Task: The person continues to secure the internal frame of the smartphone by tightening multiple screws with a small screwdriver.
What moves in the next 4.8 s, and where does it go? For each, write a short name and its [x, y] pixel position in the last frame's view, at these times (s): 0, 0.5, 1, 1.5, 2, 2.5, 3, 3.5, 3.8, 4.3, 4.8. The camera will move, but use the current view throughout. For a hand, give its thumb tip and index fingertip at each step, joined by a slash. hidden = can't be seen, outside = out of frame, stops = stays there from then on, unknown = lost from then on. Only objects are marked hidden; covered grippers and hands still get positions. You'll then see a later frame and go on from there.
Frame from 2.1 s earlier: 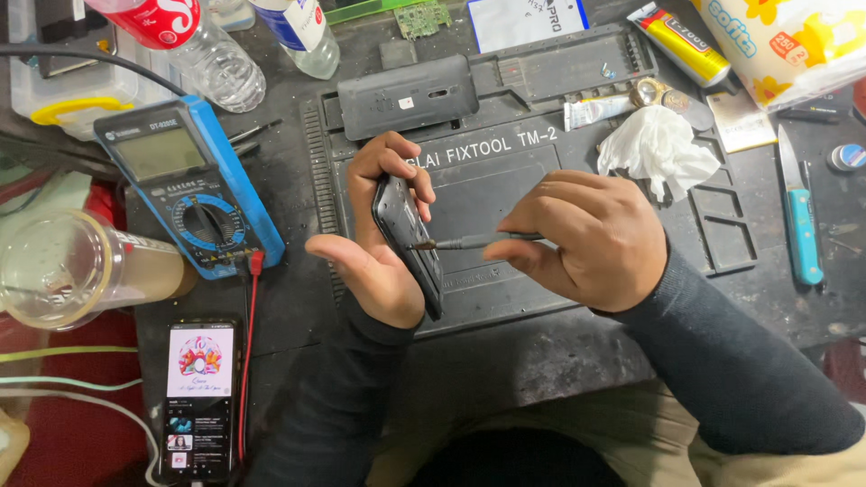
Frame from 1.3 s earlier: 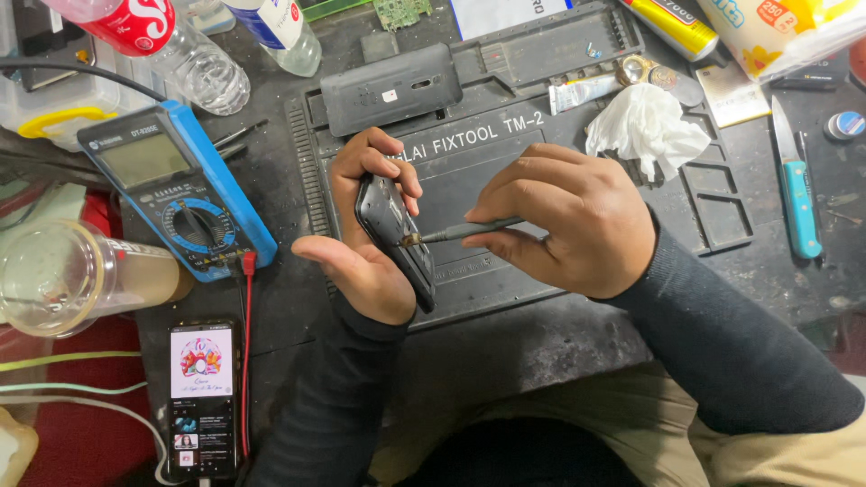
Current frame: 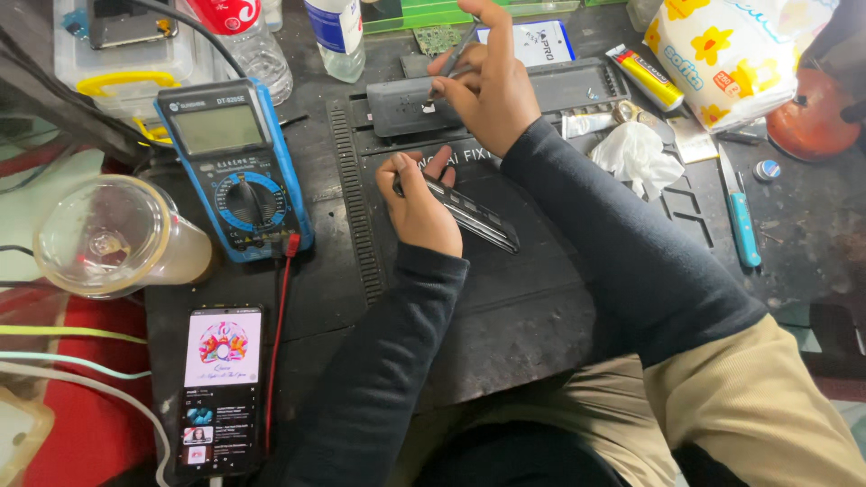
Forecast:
black smartphone without back cover: [463, 212] [463, 214] [511, 262] [524, 271] [522, 264] [521, 262] [518, 260] [503, 215] [500, 207] stops
small gray precision screwdriver: [456, 57] [453, 57] [567, 115] [566, 126] [566, 124] [582, 132] [585, 134] [616, 125] [614, 148] [616, 153] [591, 141]
left hand: [400, 162]/[417, 164] [389, 156]/[416, 165] [492, 170]/[508, 166] [502, 175]/[518, 182] [500, 178]/[514, 187] [504, 174]/[511, 185] [501, 168]/[515, 179] [465, 146]/[467, 125] [496, 167]/[455, 120] [488, 177]/[459, 127] [416, 163]/[431, 144]
right hand: [443, 82]/[463, 15] [438, 81]/[456, 8] [547, 127]/[601, 55] [547, 149]/[603, 69] [535, 153]/[608, 68] [541, 163]/[629, 89] [540, 161]/[646, 88] [576, 142]/[709, 94] [573, 157]/[698, 120] [575, 166]/[698, 131] [565, 160]/[665, 108]

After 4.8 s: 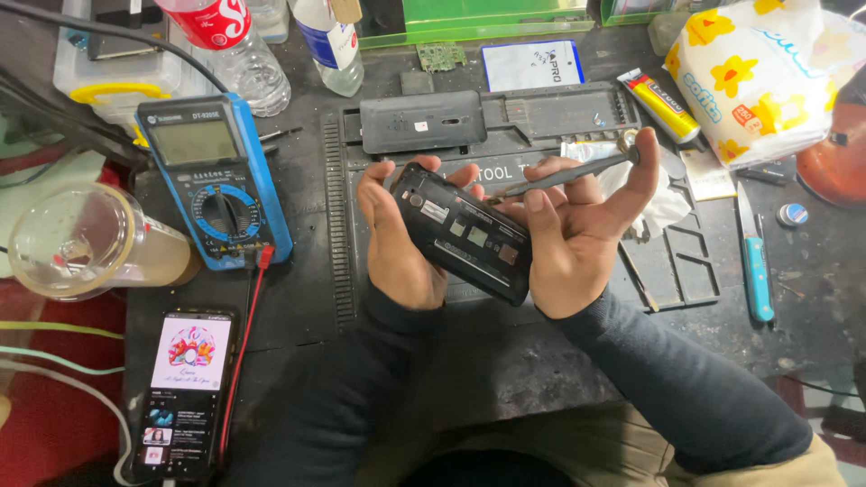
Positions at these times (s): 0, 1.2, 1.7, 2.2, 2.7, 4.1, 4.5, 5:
black smartphone without back cover: [459, 234] [447, 212] [444, 214] [441, 213] [440, 212] [435, 211] [403, 195] [400, 190]
small gray precision screwdriver: [566, 176] [587, 183] [565, 192] [559, 193] [558, 196] [546, 198] [504, 193] [483, 199]
left hand: [369, 190]/[394, 170] [475, 225]/[468, 170] [482, 221]/[468, 181] [480, 222]/[467, 181] [477, 223]/[469, 184] [471, 221]/[462, 180] [430, 203]/[404, 153] [427, 194]/[396, 138]
right hand: [535, 193]/[647, 146] [548, 189]/[677, 165] [528, 201]/[636, 180] [521, 202]/[624, 180] [522, 204]/[618, 187] [524, 205]/[609, 186] [525, 204]/[531, 198] [506, 206]/[514, 213]

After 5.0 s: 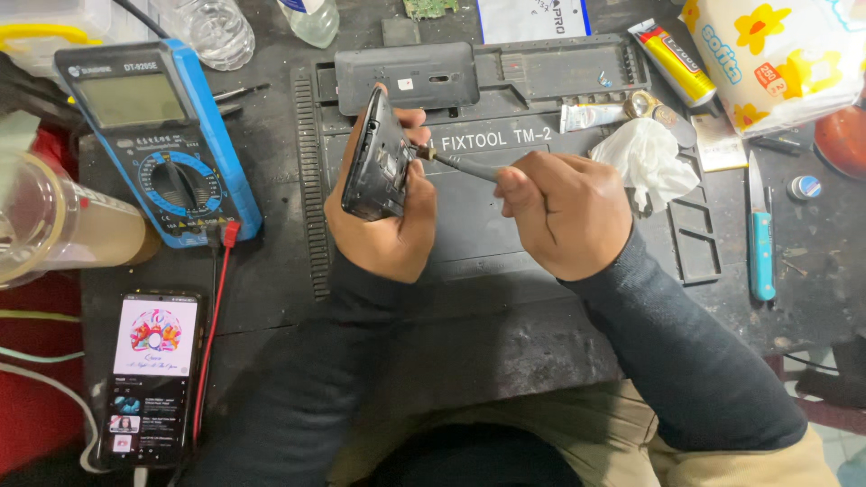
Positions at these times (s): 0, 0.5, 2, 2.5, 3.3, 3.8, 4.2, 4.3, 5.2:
black smartphone without back cover: [380, 158] [376, 158] [379, 161] [391, 168] [388, 166] [388, 167] [396, 167] [399, 168] [386, 158]
small gray precision screwdriver: [476, 169] [469, 166] [490, 165] [494, 167] [498, 179] [496, 180] [499, 180] [499, 178] [483, 161]
left hand: [412, 164]/[375, 96] [413, 167]/[380, 94] [415, 162]/[368, 94] [444, 164]/[405, 100] [450, 167]/[405, 100] [448, 166]/[409, 101] [451, 166]/[413, 106] [450, 165]/[432, 134] [416, 175]/[405, 103]
right hand: [502, 178]/[511, 186] [488, 181]/[503, 178] [487, 174]/[493, 159] [503, 180]/[509, 161] [499, 184]/[506, 172] [498, 184]/[505, 174] [500, 186]/[509, 174] [500, 183]/[509, 172] [493, 189]/[510, 160]

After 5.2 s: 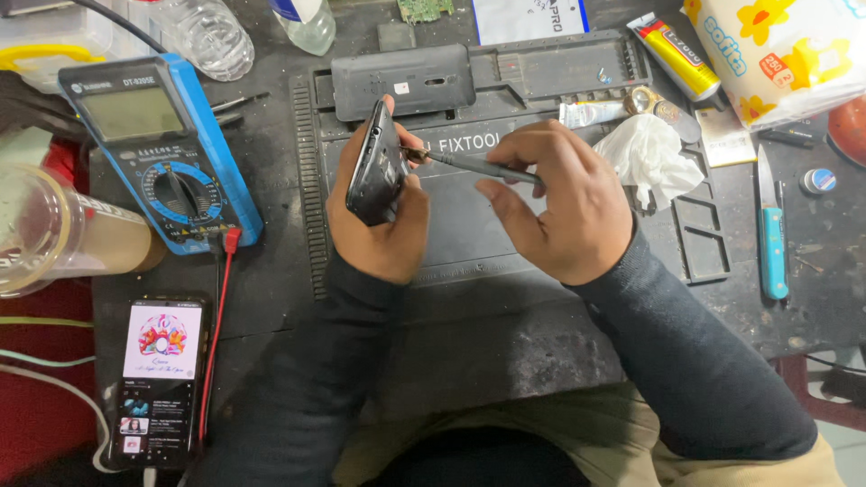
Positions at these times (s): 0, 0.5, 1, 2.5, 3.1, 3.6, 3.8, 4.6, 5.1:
black smartphone without back cover: [377, 165] [381, 170] [379, 161] [445, 235] [448, 225] [466, 236] [475, 228] [466, 225] [464, 220]
small gray precision screwdriver: [474, 165] [475, 173] [463, 167] [401, 23] [469, 30] [541, 112] [543, 108] [550, 126] [546, 129]
left hand: [408, 181]/[394, 110] [407, 180]/[392, 111] [399, 179]/[413, 131] [420, 199]/[391, 135] [426, 176]/[432, 143] [466, 179]/[479, 169] [474, 181]/[482, 176] [467, 186]/[476, 179] [470, 185]/[473, 182]
right hand: [484, 193]/[502, 163] [486, 176]/[494, 176] [476, 179]/[487, 168] [400, 38]/outside [465, 40]/outside [522, 129]/[598, 45] [515, 132]/[589, 49] [505, 156]/[610, 71] [501, 159]/[605, 72]

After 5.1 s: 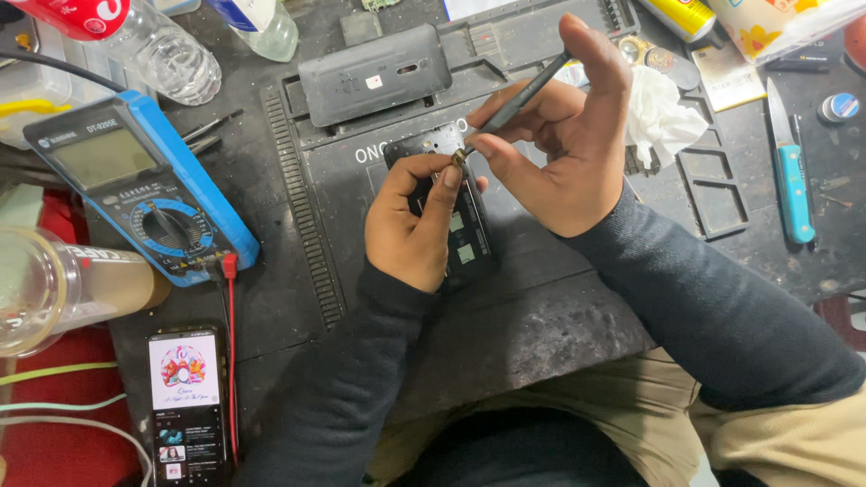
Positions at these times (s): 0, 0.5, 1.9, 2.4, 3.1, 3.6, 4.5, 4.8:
black smartphone without back cover: [449, 210] [448, 212] [422, 188] [421, 192] [411, 192] [338, 179] [349, 166] [352, 166]
small gray precision screwdriver: [516, 103] [520, 100] [540, 174] [486, 186] [472, 185] [457, 191] [448, 199] [449, 194]
left hand: [449, 173]/[454, 168] [463, 177]/[451, 150] [346, 167]/[398, 105] [365, 174]/[400, 116] [363, 177]/[385, 122] [292, 194]/[300, 107] [316, 186]/[308, 100] [321, 181]/[304, 100]
right hand: [476, 141]/[568, 31] [482, 134]/[582, 27] [509, 192]/[658, 143] [466, 199]/[552, 166] [461, 194]/[524, 160] [468, 200]/[477, 167] [454, 202]/[472, 192] [458, 197]/[473, 192]

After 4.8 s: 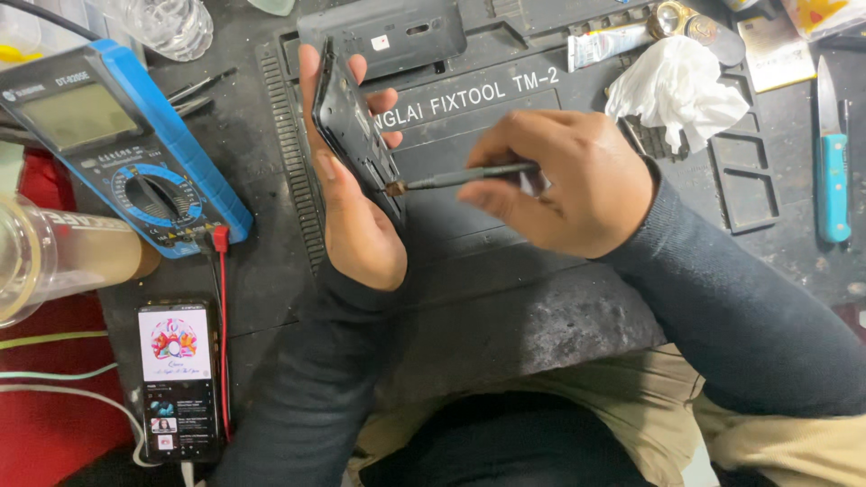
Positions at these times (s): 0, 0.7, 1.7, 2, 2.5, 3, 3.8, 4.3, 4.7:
black smartphone without back cover: [357, 139] [354, 139] [446, 183] [459, 207] [466, 202] [461, 191] [457, 198] [445, 213] [435, 223]
small gray precision screwdriver: [463, 176] [460, 180] outside outside outside outside outside [514, 32] [489, 56]
left hand: [322, 156]/[306, 62] [315, 161]/[296, 67] [436, 150]/[401, 106] [445, 170]/[434, 110] [432, 175]/[446, 128] [416, 144]/[438, 109] [491, 214]/[455, 139] [470, 189]/[431, 129] [427, 131]/[422, 130]
right hand: [474, 180]/[489, 174] [453, 197]/[463, 167] outside [314, 2]/outside [306, 23]/outside [355, 8]/outside [461, 19]/outside [488, 68]/outside [468, 90]/outside

